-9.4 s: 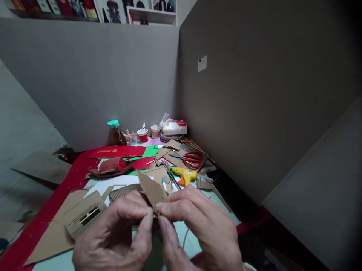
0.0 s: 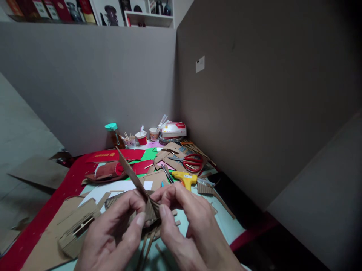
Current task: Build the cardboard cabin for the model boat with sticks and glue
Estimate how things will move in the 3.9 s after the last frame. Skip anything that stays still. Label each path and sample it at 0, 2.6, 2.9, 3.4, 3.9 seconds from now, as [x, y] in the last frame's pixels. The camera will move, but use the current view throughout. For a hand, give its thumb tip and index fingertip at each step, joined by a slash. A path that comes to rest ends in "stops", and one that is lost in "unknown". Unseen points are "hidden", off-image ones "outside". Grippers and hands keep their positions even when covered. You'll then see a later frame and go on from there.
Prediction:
thin brown cardboard sheet: [140, 190] [140, 209] [139, 209] [136, 213] hidden
partly corrugated cardboard layer: hidden [158, 204] [163, 198] [159, 205] [209, 158]
right hand: [164, 209]/[162, 215] [164, 214]/[163, 228] [175, 192]/[180, 208] [170, 207]/[159, 206] [219, 155]/[220, 168]

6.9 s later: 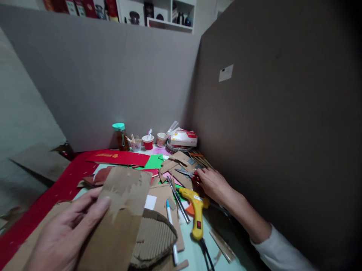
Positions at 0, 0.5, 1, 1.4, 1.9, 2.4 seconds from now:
thin brown cardboard sheet: hidden [35, 200] [90, 213] [130, 244] [135, 243] [145, 249]
red-handled scissors: [195, 177] [202, 176] [215, 202] [177, 258] [182, 248] [184, 250]
right hand: [194, 182]/[195, 175] [201, 174]/[200, 169] [204, 216]/[194, 193] outside/[165, 254] outside/[171, 251] outside/[169, 249]

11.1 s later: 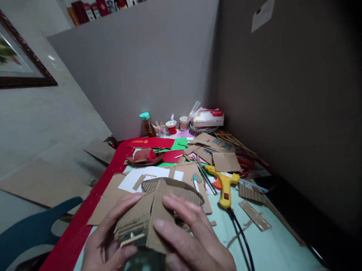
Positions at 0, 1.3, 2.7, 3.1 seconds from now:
thin brown cardboard sheet: hidden [181, 241] [165, 231] [168, 236]
cardboard cabin with stick window: hidden [147, 233] [138, 229] [142, 229]

